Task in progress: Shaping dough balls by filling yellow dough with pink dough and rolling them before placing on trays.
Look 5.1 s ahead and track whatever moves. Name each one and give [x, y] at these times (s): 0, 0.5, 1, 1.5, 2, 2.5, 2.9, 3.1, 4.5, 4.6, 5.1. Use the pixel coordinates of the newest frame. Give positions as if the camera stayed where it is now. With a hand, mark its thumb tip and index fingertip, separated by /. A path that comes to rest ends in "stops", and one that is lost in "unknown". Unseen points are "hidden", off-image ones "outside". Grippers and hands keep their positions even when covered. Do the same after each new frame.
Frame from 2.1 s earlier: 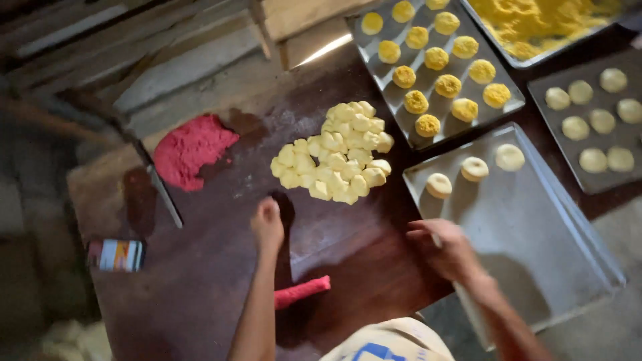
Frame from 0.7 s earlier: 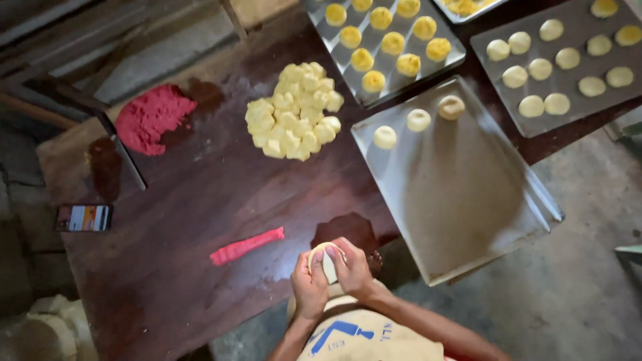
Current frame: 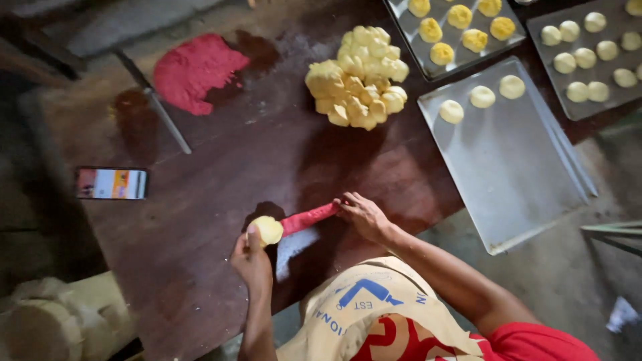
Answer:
yellow dough ball: [266, 231] [329, 219] [433, 210] [429, 207] [418, 220] [445, 209] [455, 211] [450, 201] [390, 192] [388, 194] [431, 180]
small pink dough piece: [337, 205] [378, 192] [434, 210] [427, 207] hidden hidden hidden hidden hidden hidden hidden
left hand: [255, 227]/[261, 232] [323, 212]/[324, 212] [429, 213]/[422, 197] [431, 226]/[417, 185] [401, 230]/[404, 218] [442, 222]/[451, 216] [448, 219]/[440, 198] [443, 215]/[433, 196] [385, 222]/[391, 196] [377, 216]/[385, 196] [305, 206]/[305, 200]
right hand: [338, 211]/[338, 208] [369, 201]/[368, 199] [453, 213]/[442, 188] [438, 202]/[422, 195] [419, 226]/[417, 205] [443, 230]/[452, 201] [469, 210]/[464, 202] [453, 210]/[451, 190] [391, 237]/[384, 203] [392, 219]/[386, 197] [433, 185]/[439, 175]

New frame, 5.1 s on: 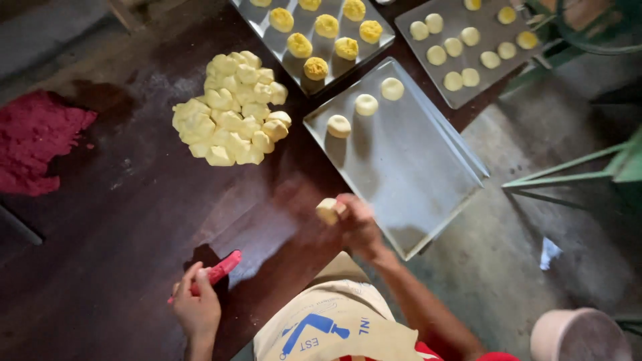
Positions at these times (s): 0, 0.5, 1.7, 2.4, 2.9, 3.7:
yellow dough ball: [329, 211] [364, 145] [356, 151] stops
yellow dough ball: hidden hidden [232, 154] [316, 293] outside [266, 269]
pink dough log: [214, 274] [214, 274] [214, 274] [214, 274] [189, 289] [196, 288]
small pink dough piece: hidden hidden hidden hidden [223, 263] [276, 271]
left hand: [200, 272]/[200, 263] [262, 281]/[258, 275] [243, 154]/[234, 150] [301, 289]/[302, 293] outside [262, 263]/[268, 274]
right hand: [332, 215]/[335, 204] [363, 161]/[367, 151] [322, 260]/[324, 243] [317, 284]/[311, 284] [228, 273]/[213, 257] [269, 268]/[267, 268]

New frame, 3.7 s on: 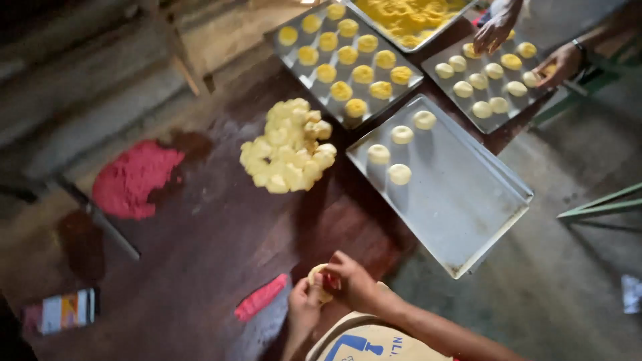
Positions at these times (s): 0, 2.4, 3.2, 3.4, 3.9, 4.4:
yellow dough ball: [320, 282] [378, 265] [350, 245] [348, 254] [344, 252] [345, 261]
left hand: [315, 277]/[321, 290] [385, 269]/[387, 260] [351, 251]/[346, 254] [350, 253]/[347, 255] [343, 282]/[352, 252] [303, 286]/[309, 276]
right hand: [324, 278]/[322, 278] [399, 274]/[394, 255] [358, 264]/[354, 251] [357, 273]/[349, 256] [358, 294]/[346, 259] [360, 261]/[360, 257]

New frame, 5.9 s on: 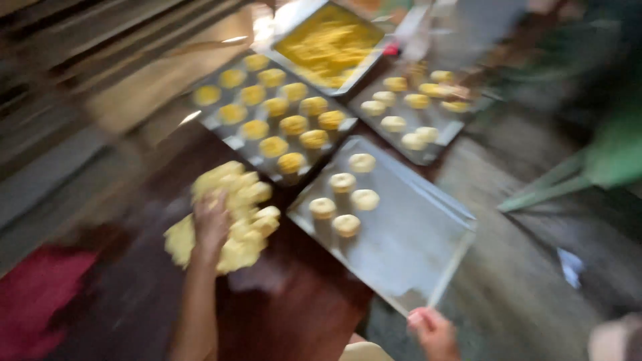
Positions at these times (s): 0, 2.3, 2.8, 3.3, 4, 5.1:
yellow dough ball: [212, 199] hidden [357, 322] [319, 334] [320, 334] [305, 311]
small pink dough piece: hidden [273, 347] [360, 327] hidden hidden hidden
right hand: [413, 316]/[410, 316] [277, 350]/[274, 360] [358, 303]/[363, 315] [322, 337]/[311, 328] [331, 360]/[314, 343] [314, 317]/[303, 303]

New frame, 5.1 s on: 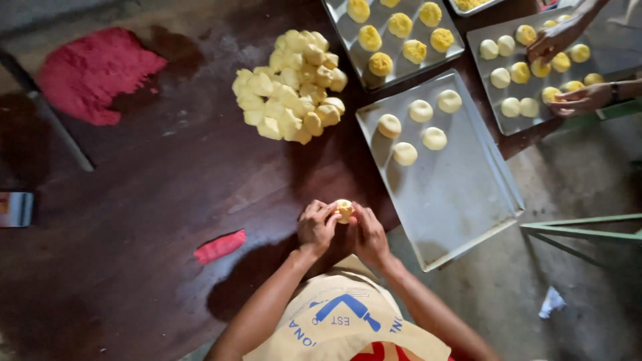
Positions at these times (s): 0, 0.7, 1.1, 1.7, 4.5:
yellow dough ball: [343, 211] [347, 205] [338, 211] [462, 126] [463, 128]
left hand: [341, 215]/[338, 206] [335, 235]/[348, 208] [268, 211]/[272, 205] [282, 191]/[278, 181] [352, 245]/[355, 240]
right hand: [351, 219]/[347, 202] [341, 247]/[341, 212] [345, 214]/[344, 205] [449, 133]/[455, 130] [381, 249]/[359, 258]

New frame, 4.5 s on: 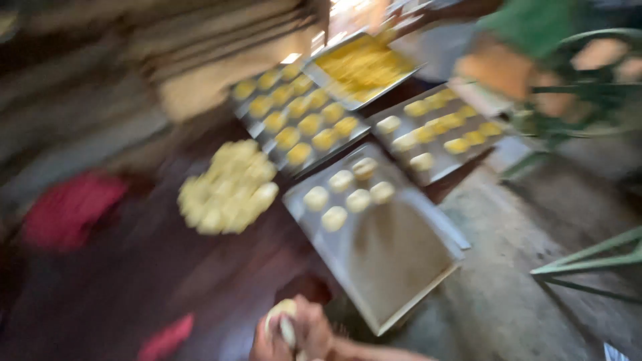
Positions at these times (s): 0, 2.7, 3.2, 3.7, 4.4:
yellow dough ball: [283, 319] [251, 318] [270, 286] [275, 278] [282, 279]
right hand: [287, 311]/[273, 325] [241, 325]/[243, 314] [271, 295]/[275, 292] [282, 272]/[281, 273] [286, 297]/[282, 281]

